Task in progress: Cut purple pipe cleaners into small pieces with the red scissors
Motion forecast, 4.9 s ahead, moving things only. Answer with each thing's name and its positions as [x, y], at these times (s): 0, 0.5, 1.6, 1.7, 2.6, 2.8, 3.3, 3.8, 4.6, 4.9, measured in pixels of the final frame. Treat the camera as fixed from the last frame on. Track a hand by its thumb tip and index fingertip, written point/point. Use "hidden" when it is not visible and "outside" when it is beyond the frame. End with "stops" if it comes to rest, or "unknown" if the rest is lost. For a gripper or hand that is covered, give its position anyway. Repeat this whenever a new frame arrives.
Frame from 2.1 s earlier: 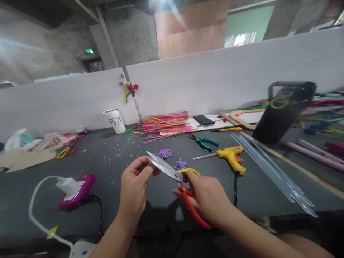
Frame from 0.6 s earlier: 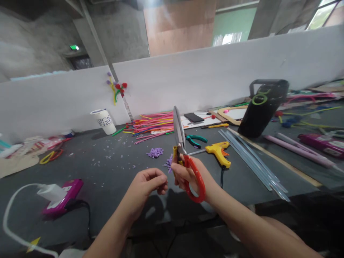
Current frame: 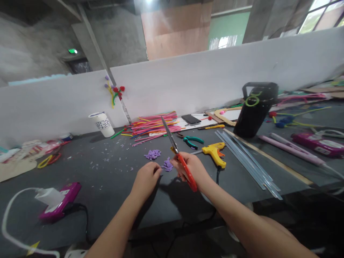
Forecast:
red and yellow handled scissors: [178, 154] [185, 152] [186, 153] [188, 151] [179, 157] [179, 158] [177, 160] [174, 164] [167, 169] [168, 172]
small purple pipe cleaner piece: hidden hidden hidden hidden hidden hidden [152, 161] [163, 176] [162, 183] [146, 168]
left hand: [161, 170]/[162, 173] [150, 167]/[152, 167] [166, 179]/[169, 177] [138, 169]/[138, 165] [146, 159]/[149, 159] [147, 159]/[150, 160] [152, 159]/[153, 159] [161, 170]/[161, 173] [163, 184]/[163, 184] [149, 171]/[148, 171]
right hand: [170, 162]/[175, 165] [179, 160]/[183, 164] [180, 160]/[185, 164] [181, 160]/[186, 163] [176, 166]/[179, 169] [176, 166]/[178, 169] [173, 168]/[177, 170] [166, 175]/[170, 177] [159, 179]/[165, 180] [159, 184]/[166, 177]

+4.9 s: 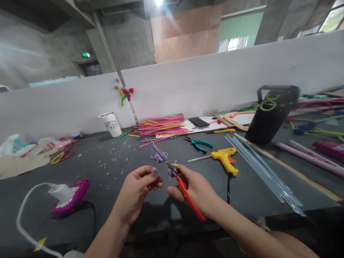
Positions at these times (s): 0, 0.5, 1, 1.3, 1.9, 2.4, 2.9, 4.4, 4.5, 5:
red and yellow handled scissors: [177, 176] [175, 182] [180, 174] [180, 178] [185, 173] [179, 178] [173, 183] [170, 182] [170, 182] [177, 173]
small purple pipe cleaner piece: [155, 171] [145, 165] [175, 190] [174, 186] [171, 184] [161, 172] [143, 166] [141, 164] [141, 164] [156, 172]
left hand: [158, 174]/[157, 174] [149, 168]/[150, 167] [173, 192]/[176, 192] [175, 193]/[177, 197] [172, 186]/[172, 189] [162, 175]/[162, 176] [144, 169]/[146, 168] [142, 166]/[144, 165] [142, 166]/[144, 164] [157, 174]/[159, 176]
right hand: [168, 188]/[174, 181] [173, 193]/[181, 188] [172, 185]/[178, 186] [176, 187]/[178, 189] [172, 184]/[178, 184] [169, 189]/[175, 184] [167, 195]/[180, 190] [164, 193]/[177, 190] [165, 193]/[178, 190] [169, 182]/[175, 186]

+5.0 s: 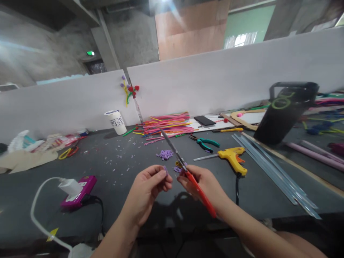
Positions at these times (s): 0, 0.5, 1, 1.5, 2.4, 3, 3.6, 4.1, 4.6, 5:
red and yellow handled scissors: [185, 171] [188, 166] [185, 169] [180, 178] [180, 181] [180, 184] [186, 176] [184, 171] [185, 168] [179, 179]
small purple pipe cleaner piece: [164, 169] [181, 183] [181, 182] [156, 164] [153, 164] [152, 163] [163, 172] [181, 185] [174, 176] [152, 163]
left hand: [166, 172]/[167, 173] [181, 182]/[183, 185] [179, 187]/[182, 187] [159, 167]/[159, 169] [156, 167]/[156, 167] [155, 167]/[155, 167] [165, 174]/[164, 175] [178, 189]/[183, 190] [173, 177]/[175, 180] [155, 166]/[156, 166]
right hand: [178, 179]/[183, 184] [182, 179]/[184, 180] [185, 183]/[184, 182] [175, 193]/[183, 182] [176, 195]/[186, 189] [175, 195]/[187, 193] [179, 184]/[187, 189] [186, 185]/[185, 185] [178, 177]/[184, 180] [174, 192]/[184, 185]

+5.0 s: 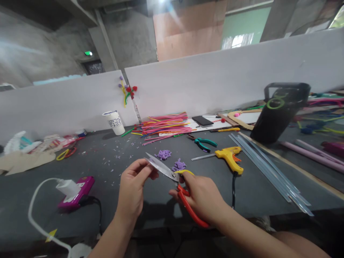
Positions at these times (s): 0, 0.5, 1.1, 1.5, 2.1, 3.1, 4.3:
red and yellow handled scissors: [176, 178] [176, 179] [175, 179] [180, 175] [186, 169] [186, 167] [175, 179]
small purple pipe cleaner piece: [150, 163] [149, 163] [148, 163] [157, 166] [179, 184] [166, 167] [148, 161]
left hand: [153, 166]/[154, 166] [153, 165]/[154, 164] [150, 165]/[153, 163] [158, 168]/[159, 168] [180, 185]/[181, 188] [166, 170]/[166, 170] [150, 163]/[150, 160]
right hand: [171, 191]/[182, 185] [171, 189]/[182, 184] [171, 190]/[183, 185] [175, 184]/[185, 188] [179, 181]/[181, 182] [177, 180]/[184, 179] [170, 189]/[182, 185]

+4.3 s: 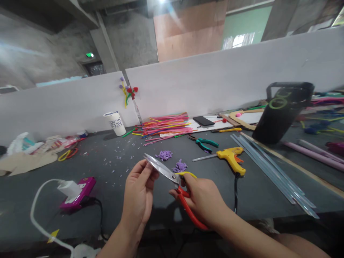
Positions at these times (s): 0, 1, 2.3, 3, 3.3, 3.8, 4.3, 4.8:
red and yellow handled scissors: [176, 180] [177, 179] [175, 181] [176, 180] [182, 175] [188, 170] [191, 165] [193, 163]
small purple pipe cleaner piece: [149, 162] [149, 162] [148, 162] [148, 161] [164, 169] [180, 185] [182, 183] [183, 185]
left hand: [151, 164]/[151, 161] [151, 163]/[150, 161] [150, 164]/[151, 162] [150, 163]/[151, 161] [165, 170]/[166, 171] [183, 187]/[181, 191] [183, 184]/[183, 191] [182, 185]/[184, 192]
right hand: [171, 191]/[183, 187] [172, 191]/[182, 186] [171, 192]/[183, 190] [172, 191]/[185, 191] [176, 183]/[183, 189] [182, 184]/[184, 184] [184, 182]/[186, 182] [184, 181]/[187, 182]

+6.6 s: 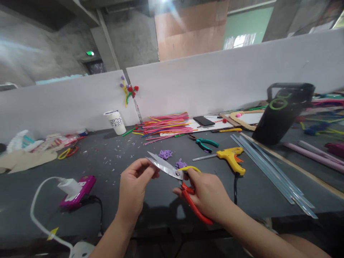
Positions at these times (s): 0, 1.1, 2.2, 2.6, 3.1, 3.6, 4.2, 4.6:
red and yellow handled scissors: [180, 177] [177, 179] [188, 167] [185, 171] [193, 162] [195, 158] [200, 153] [203, 153]
small purple pipe cleaner piece: [152, 163] [148, 163] [171, 174] [181, 184] [181, 177] [179, 173] hidden hidden
left hand: [155, 165]/[156, 166] [151, 166]/[152, 166] [170, 175]/[170, 179] [178, 187]/[182, 189] [180, 180]/[180, 186] [179, 177]/[179, 182] [173, 166]/[175, 170] [178, 176]/[170, 163]
right hand: [176, 189]/[186, 181] [176, 188]/[186, 184] [180, 178]/[183, 180] [186, 184]/[185, 185] [185, 173]/[186, 175] [186, 167]/[191, 175] [191, 160]/[199, 168] [195, 161]/[202, 167]

